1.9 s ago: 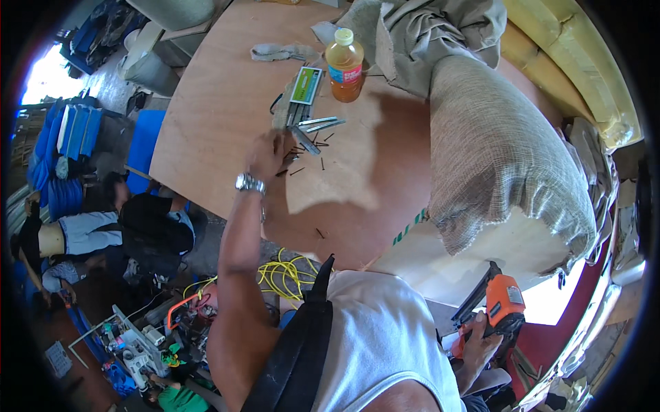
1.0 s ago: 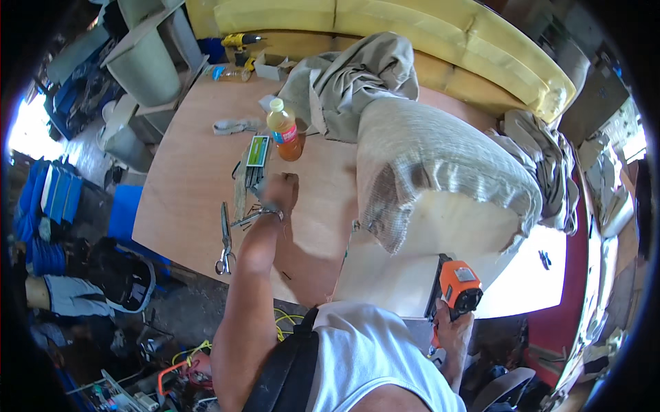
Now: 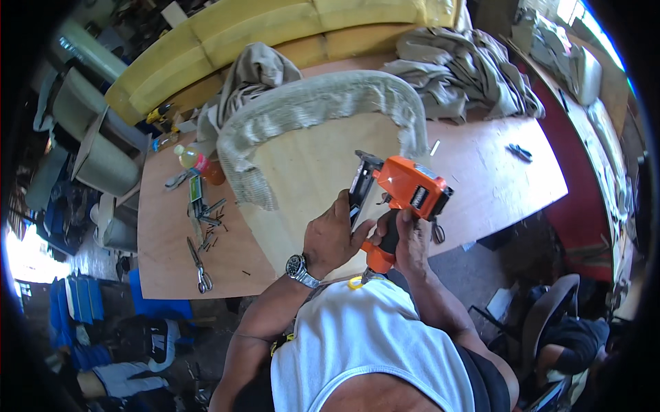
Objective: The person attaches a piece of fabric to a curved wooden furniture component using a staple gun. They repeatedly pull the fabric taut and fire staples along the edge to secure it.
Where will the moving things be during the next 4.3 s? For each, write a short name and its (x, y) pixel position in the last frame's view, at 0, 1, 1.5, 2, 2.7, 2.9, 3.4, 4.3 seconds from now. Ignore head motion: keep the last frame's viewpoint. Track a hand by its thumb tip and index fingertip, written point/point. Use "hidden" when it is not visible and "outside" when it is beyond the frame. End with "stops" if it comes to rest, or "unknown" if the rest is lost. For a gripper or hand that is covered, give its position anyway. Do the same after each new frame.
orange pneumatic staple gun: (400, 196) (475, 198) (477, 198) (480, 182) (345, 207) (315, 213) (358, 184) (367, 180)
silver strip of staples: (353, 212) (408, 183) (438, 186) hidden hidden hidden hidden hidden
left hand: (370, 222)/(344, 191) (407, 175)/(398, 151) (449, 195)/(434, 171) (391, 246)/(387, 222) (313, 232)/(309, 206) (295, 237)/(296, 214) (257, 156)/(247, 161) (238, 191)/(241, 189)
right hand: (405, 208)/(390, 212) (507, 216)/(463, 196) (506, 218)/(461, 194) (511, 197)/(481, 172) (311, 247)/(323, 203) (273, 257)/(291, 230) (346, 216)/(354, 216) (358, 207)/(365, 212)

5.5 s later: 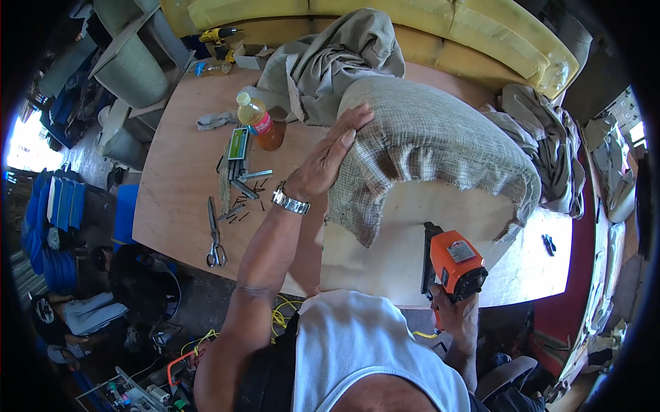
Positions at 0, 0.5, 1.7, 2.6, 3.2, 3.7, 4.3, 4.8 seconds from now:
orange pneumatic staple gun: (452, 266) (446, 265) (419, 220) (452, 261) (407, 230) (402, 223) (398, 233) (432, 236)
left hand: (351, 134)/(371, 116) (371, 159)/(376, 116) (386, 182)/(368, 118) (362, 153)/(363, 116) (388, 180)/(366, 121) (390, 192)/(362, 124) (343, 233)/(339, 166) (283, 179)/(324, 177)
right hand: (432, 287)/(439, 278) (419, 292)/(434, 282) (395, 255)/(405, 234) (430, 280)/(442, 268) (404, 267)/(420, 220) (401, 262)/(409, 224) (397, 269)/(404, 243) (407, 264)/(425, 248)

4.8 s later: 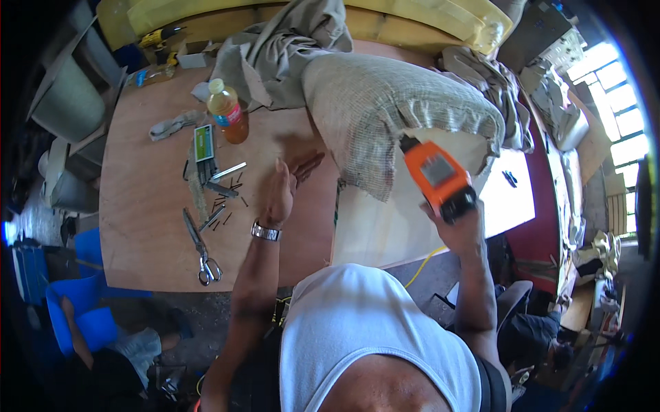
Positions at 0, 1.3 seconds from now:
orange pneumatic staple gun: (437, 179) (464, 211)
left hand: (278, 161)/(314, 153) (320, 220)/(309, 221)
right hand: (423, 209)/(433, 192) (458, 211)/(460, 206)

